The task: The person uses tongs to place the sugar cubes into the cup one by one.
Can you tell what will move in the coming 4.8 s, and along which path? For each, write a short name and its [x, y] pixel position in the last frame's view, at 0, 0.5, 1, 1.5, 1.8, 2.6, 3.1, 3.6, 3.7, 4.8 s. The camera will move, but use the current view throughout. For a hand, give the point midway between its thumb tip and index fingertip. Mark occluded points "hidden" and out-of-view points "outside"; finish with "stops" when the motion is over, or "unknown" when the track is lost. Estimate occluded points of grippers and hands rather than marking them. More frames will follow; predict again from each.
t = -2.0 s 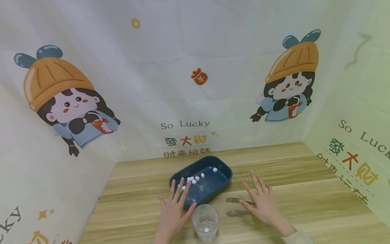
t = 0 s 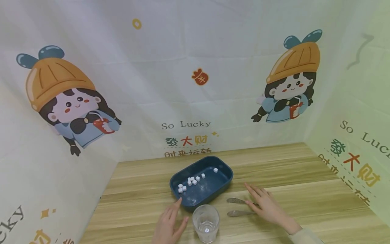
left hand: [182, 200] [187, 202] [192, 207] [196, 209] [197, 210] stops
right hand: [237, 187] [237, 187] [235, 189] [234, 192] [235, 193] [234, 198] [235, 203] [237, 203] stops

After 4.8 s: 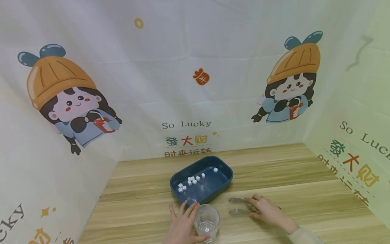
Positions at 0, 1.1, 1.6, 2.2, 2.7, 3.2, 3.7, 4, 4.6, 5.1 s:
metal tongs: [248, 207] [247, 202] [249, 202] [251, 197] [249, 193] [247, 188] [244, 182] [243, 180] [237, 175] [232, 172]
right hand: [238, 200] [238, 196] [241, 196] [242, 192] [241, 188] [239, 183] [237, 177] [235, 176] [230, 171] [226, 169]

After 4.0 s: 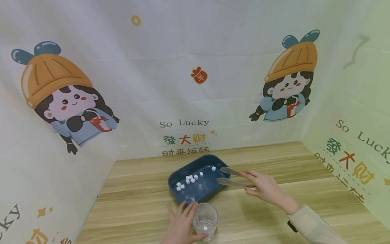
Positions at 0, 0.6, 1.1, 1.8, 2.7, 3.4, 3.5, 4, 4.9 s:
metal tongs: [241, 179] [235, 174] [230, 171] [223, 169] [217, 167] [216, 166] [216, 166] [212, 168] [211, 169]
right hand: [233, 175] [228, 170] [224, 168] [218, 166] [212, 164] [211, 163] [210, 163] [208, 165] [208, 166]

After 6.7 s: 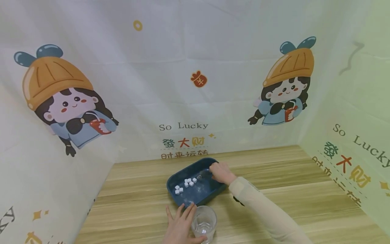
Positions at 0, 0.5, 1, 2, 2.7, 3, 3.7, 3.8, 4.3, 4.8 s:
metal tongs: [207, 173] [208, 173] [209, 173] [214, 172] [218, 171] [219, 173] [225, 172] [226, 172] [227, 174] [226, 181]
white sugar cube: [200, 178] hidden hidden [202, 174] [204, 174] [205, 175] [207, 170] [207, 171] [207, 173] [205, 183]
right hand: [206, 171] [206, 172] [206, 171] [210, 169] [214, 170] [215, 170] [220, 169] [221, 169] [223, 171] [224, 177]

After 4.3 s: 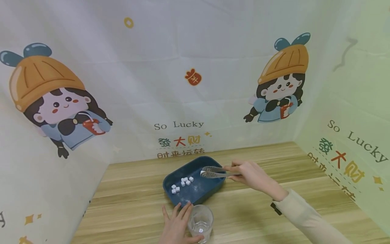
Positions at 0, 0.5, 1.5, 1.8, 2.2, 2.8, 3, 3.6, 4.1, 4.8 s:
metal tongs: [222, 173] [222, 180] [219, 202] [219, 205] [219, 205] [220, 201] [221, 196] [223, 180] [223, 169] [221, 165]
white sugar cube: [202, 172] [200, 182] [198, 209] [199, 213] [202, 229] stops
right hand: [219, 170] [220, 176] [216, 197] [217, 200] [217, 199] [217, 195] [218, 191] [219, 176] [218, 166] [217, 162]

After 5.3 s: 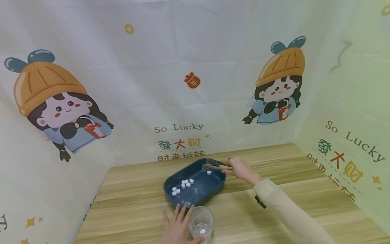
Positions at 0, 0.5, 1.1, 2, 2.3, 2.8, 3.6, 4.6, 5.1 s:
white sugar cube: [209, 172] [209, 172] [209, 172] hidden hidden hidden [207, 172] [199, 170] [197, 167]

